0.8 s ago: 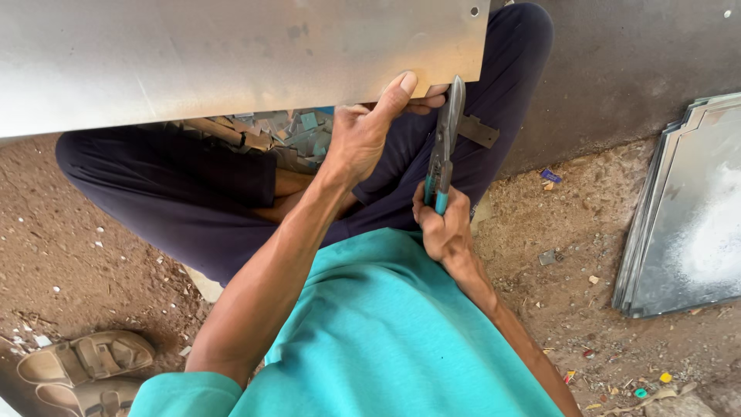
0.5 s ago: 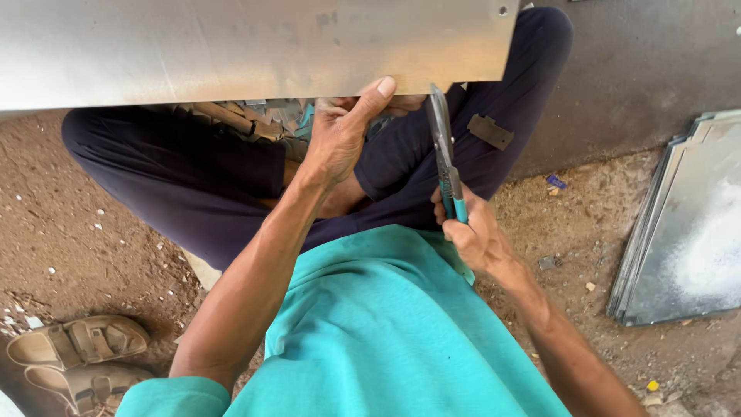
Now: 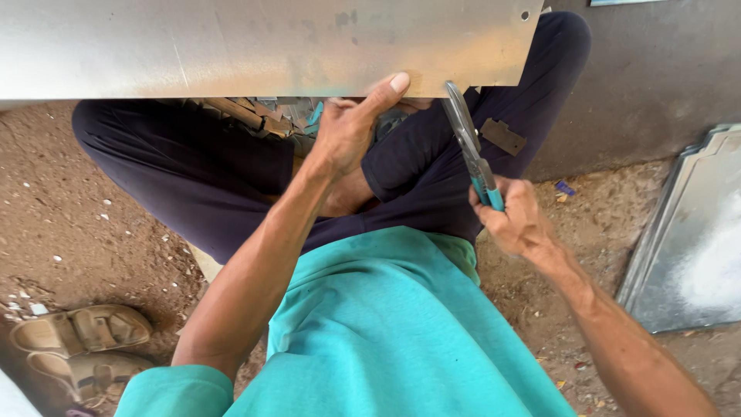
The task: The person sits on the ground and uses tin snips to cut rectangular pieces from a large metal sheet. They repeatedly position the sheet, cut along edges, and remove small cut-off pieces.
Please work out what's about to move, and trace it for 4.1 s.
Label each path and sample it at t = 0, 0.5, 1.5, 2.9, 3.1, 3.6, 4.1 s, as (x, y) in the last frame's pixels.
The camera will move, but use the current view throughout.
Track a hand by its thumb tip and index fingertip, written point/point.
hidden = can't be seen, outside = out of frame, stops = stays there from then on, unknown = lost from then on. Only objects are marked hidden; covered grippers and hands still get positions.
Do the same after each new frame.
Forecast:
large metal sheet: (272, 46) (296, 39) (305, 32) (300, 36) (288, 48) (287, 53) (255, 51)
teal-handled tin snips: (472, 148) (456, 133) (484, 141) (444, 172) (442, 148) (444, 120) (435, 114)
left hand: (401, 83)/(416, 82) (452, 79)/(456, 77) (439, 73)/(443, 68) (328, 77)/(340, 72) (324, 80)/(347, 79) (332, 78)/(350, 76) (421, 57)/(424, 50)
right hand: (482, 207)/(478, 206) (414, 208)/(406, 194) (467, 217)/(456, 192) (458, 236)/(442, 211) (462, 218)/(445, 193) (474, 175)/(470, 171) (391, 188)/(393, 183)

